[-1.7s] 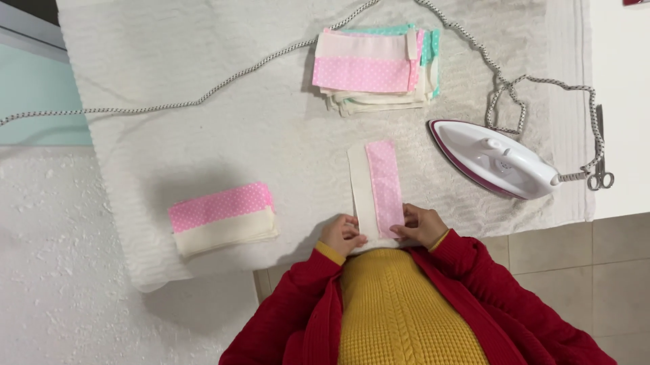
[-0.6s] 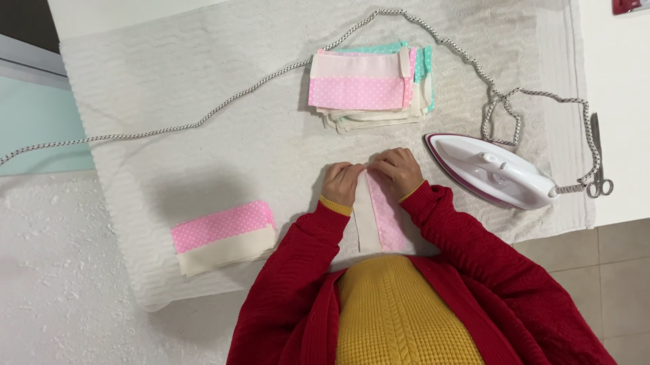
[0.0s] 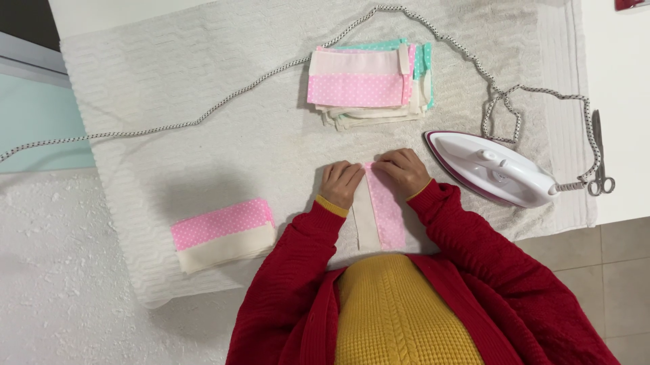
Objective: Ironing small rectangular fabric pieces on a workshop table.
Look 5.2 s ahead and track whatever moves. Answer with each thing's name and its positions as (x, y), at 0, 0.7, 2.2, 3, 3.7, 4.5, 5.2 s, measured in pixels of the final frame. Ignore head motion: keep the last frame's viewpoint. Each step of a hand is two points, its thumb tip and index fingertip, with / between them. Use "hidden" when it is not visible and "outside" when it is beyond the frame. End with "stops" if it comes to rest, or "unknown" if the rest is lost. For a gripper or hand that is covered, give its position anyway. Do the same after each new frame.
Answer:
white and maroon steam iron: (491, 168) (491, 168) (447, 165) (435, 161) (433, 162) (417, 157) (399, 157)
left hand: (355, 177)/(361, 168) (355, 181)/(370, 166) (354, 183)/(369, 162) (358, 185)/(366, 174) (359, 186)/(365, 176) (342, 173)/(344, 169) (309, 178)/(306, 167)
right hand: (377, 170)/(377, 164) (386, 167)/(384, 161) (436, 182)/(452, 161) (424, 177)/(438, 154) (424, 176)/(435, 154) (410, 177)/(421, 154) (383, 174)/(400, 155)

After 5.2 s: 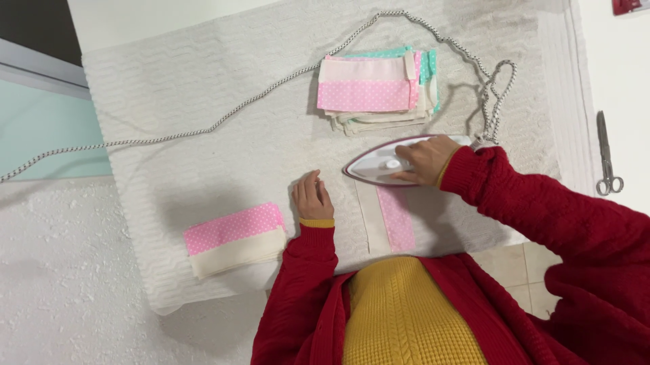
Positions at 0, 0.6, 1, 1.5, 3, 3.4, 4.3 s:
white and maroon steam iron: (407, 161) (411, 164) (431, 164) (458, 154) (417, 163) (479, 168) (490, 167)
pink dotted and cream fabric piece: (385, 212) (385, 212) (385, 212) (385, 212) (385, 212) (392, 208) (363, 191)
left hand: (319, 182)/(317, 171) (329, 183)/(333, 170) (353, 189)/(359, 170) (354, 189)/(358, 173) (345, 169)/(349, 160) (381, 171)/(379, 166) (321, 189)/(312, 174)
right hand: (391, 178)/(408, 159) (397, 179)/(411, 159) (418, 184)/(434, 166) (444, 173)/(456, 154) (401, 177)/(416, 161) (466, 172)/(486, 160) (396, 203)/(387, 175)

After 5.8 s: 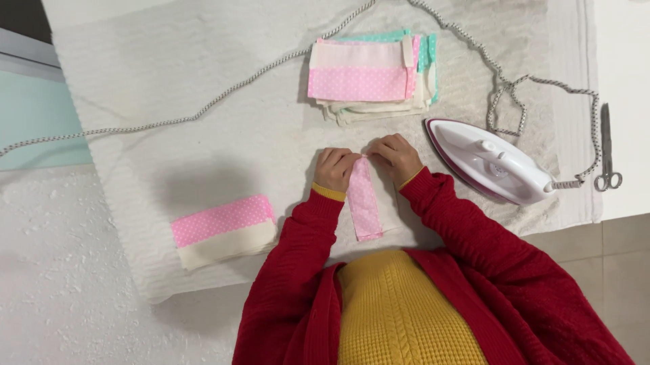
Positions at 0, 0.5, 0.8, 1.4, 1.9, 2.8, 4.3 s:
white and maroon steam iron: (490, 160) (490, 160) (490, 160) (490, 160) (490, 160) (440, 154) (517, 181)
pink dotted and cream fabric piece: (373, 196) (374, 196) (374, 197) (376, 198) (376, 200) (375, 202) (471, 246)
left hand: (354, 159)/(356, 155) (353, 163)/(362, 156) (352, 164)/(363, 154) (348, 163)/(365, 153) (346, 164)/(371, 154) (352, 165)/(356, 157) (411, 265)/(416, 267)
right hand: (373, 157)/(371, 151) (379, 161)/(372, 153) (384, 160)/(374, 152) (390, 159)/(385, 153) (421, 156)/(415, 148) (429, 170)/(439, 147) (459, 223)/(458, 186)

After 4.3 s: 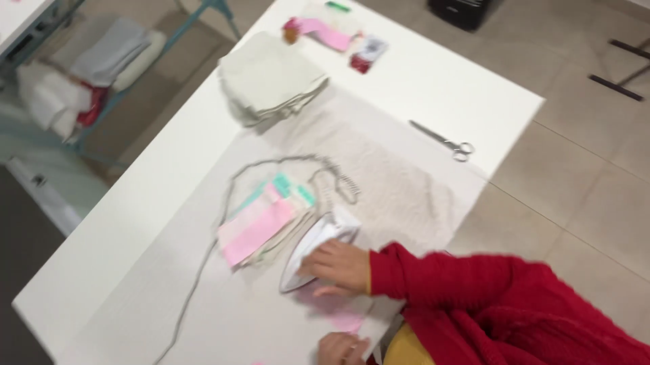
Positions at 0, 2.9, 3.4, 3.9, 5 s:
white and maroon steam iron: (320, 250) hidden outside outside (427, 312)
pink dotted and cream fabric piece: (343, 307) (343, 307) (343, 307) (343, 307) outside
right hand: (320, 299)/(306, 272) (574, 87)/(575, 87) outside outside/(640, 46) (421, 321)/(395, 304)

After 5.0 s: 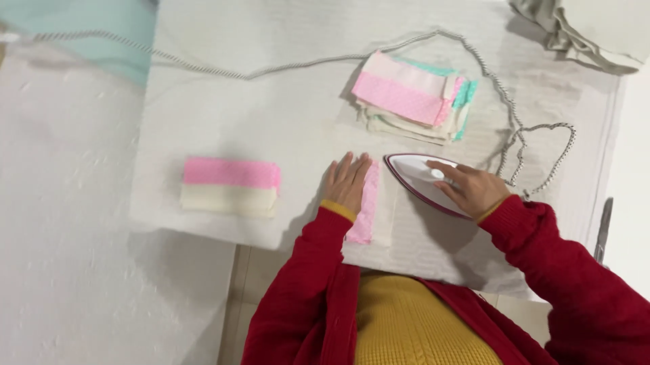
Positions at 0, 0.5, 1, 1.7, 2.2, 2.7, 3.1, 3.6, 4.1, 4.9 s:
white and maroon steam iron: (444, 186) (407, 167) (446, 175) (493, 166) (493, 166) (493, 166) (493, 166) (493, 166) (482, 166) (450, 167)
pink dotted and cream fabric piece: (371, 204) (372, 202) (382, 199) (382, 199) (383, 200) (385, 198) stops
left hand: (356, 181)/(366, 157) (348, 189)/(345, 164) (367, 164)/(369, 149) (370, 163)/(372, 158) (378, 160)/(376, 156) (386, 161)/(387, 156) (385, 164)/(391, 157) (380, 166)/(391, 159) (380, 163)/(391, 159) (378, 157)/(381, 149)
right hand: (435, 185)/(428, 162) (395, 169)/(386, 150) (439, 177)/(434, 156) (396, 168)/(392, 150) (389, 165)/(392, 156) (396, 161)/(397, 154) (402, 163)/(403, 156) (410, 172)/(406, 158) (473, 173)/(490, 163) (438, 176)/(455, 161)

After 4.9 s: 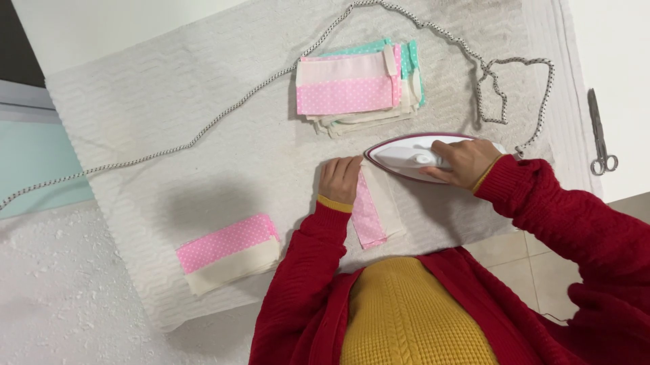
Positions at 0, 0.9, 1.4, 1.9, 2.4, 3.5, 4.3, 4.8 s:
white and maroon steam iron: (432, 158) (421, 152) (414, 156) (454, 159) (445, 157) (432, 163) (471, 166) (481, 166)
pink dotted and cream fabric piece: (376, 203) (376, 200) (373, 204) (375, 207) (379, 203) (378, 204) (374, 206) (350, 149)
left hand: (357, 166)/(357, 157) (356, 169)/(358, 161) (345, 170)/(348, 163) (368, 168)/(366, 159) (367, 170)/(373, 160) (363, 170)/(367, 164) (369, 166)/(364, 162) (326, 110)/(322, 108)
right hand: (423, 171)/(435, 150) (414, 167)/(430, 148) (406, 171)/(418, 150) (449, 167)/(466, 148) (438, 172)/(449, 148) (418, 173)/(436, 157) (458, 169)/(476, 154) (374, 174)/(376, 130)

